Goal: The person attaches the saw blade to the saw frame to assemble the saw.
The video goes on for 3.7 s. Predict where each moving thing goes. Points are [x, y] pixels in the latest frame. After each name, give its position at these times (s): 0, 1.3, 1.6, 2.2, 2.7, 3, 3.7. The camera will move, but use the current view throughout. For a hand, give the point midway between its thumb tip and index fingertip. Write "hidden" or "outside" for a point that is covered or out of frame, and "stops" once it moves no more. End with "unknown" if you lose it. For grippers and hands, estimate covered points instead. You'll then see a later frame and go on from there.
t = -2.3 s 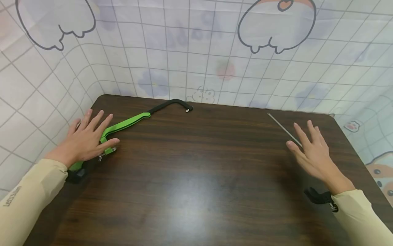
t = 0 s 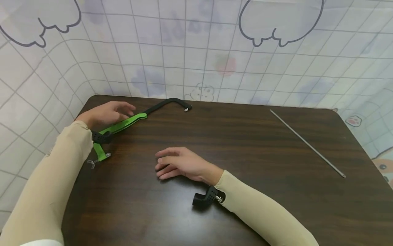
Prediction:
green and black hacksaw frame: [125, 124] [126, 127] [128, 128] [134, 131] [134, 132] [134, 132] [139, 135]
left hand: [134, 115] [144, 119] [146, 120] [150, 121] [150, 121] [150, 121] [152, 125]
right hand: [159, 157] [115, 164] [116, 165] [122, 163] [118, 165] [119, 164] [127, 168]

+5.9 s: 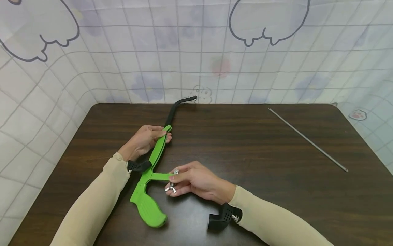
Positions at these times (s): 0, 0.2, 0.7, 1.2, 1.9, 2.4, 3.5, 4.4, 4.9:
green and black hacksaw frame: [158, 150] [159, 151] [164, 153] [170, 156] [183, 156] [190, 157] [203, 159] [208, 159] [208, 160]
left hand: [168, 129] [167, 130] [171, 132] [176, 133] [184, 133] [191, 135] [203, 137] stops
right hand: [168, 178] [171, 179] [178, 181] [186, 183] [203, 185] [213, 186] [226, 189] [232, 189] [232, 191]

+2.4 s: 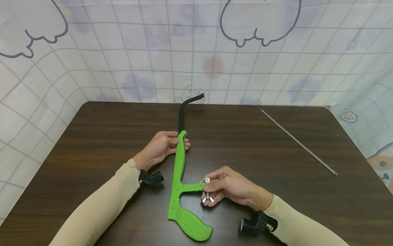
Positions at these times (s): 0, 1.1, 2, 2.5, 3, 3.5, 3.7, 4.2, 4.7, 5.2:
green and black hacksaw frame: [180, 158] [194, 160] [198, 160] stops
left hand: [183, 135] [195, 137] [196, 138] [197, 140] [199, 141] [201, 145] [199, 145] [198, 146] [198, 141] [199, 139]
right hand: [201, 188] [214, 191] [220, 191] [220, 193] [218, 194] [217, 196] [218, 196] [218, 195] [222, 187] [221, 187]

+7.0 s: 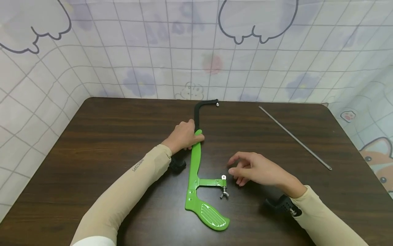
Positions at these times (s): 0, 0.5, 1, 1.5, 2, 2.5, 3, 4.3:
left hand: [197, 134] [196, 135] [207, 156] [215, 170] [219, 178] [219, 182] stops
right hand: [227, 167] [238, 157] [264, 137] [283, 128] [296, 131] [299, 137] [299, 145] [299, 145]

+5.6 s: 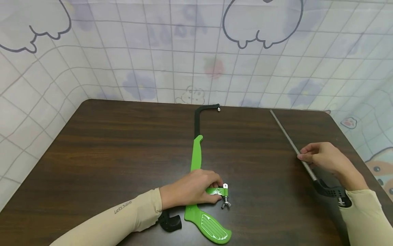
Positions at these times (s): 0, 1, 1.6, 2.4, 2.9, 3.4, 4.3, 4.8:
thin metal saw blade: [292, 144] [275, 138] [266, 136] [246, 141] [235, 143] [231, 143] [229, 144] [226, 144]
right hand: [294, 154] [277, 149] [265, 146] [245, 150] [235, 151] [231, 151] [230, 152] [227, 154]

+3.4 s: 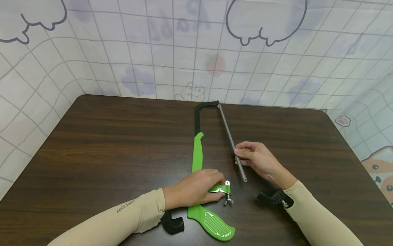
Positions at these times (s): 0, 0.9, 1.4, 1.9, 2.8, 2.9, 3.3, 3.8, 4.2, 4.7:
thin metal saw blade: [232, 141] [230, 142] [227, 142] [224, 142] stops
right hand: [232, 149] [231, 150] [227, 152] [225, 154] [225, 155] stops

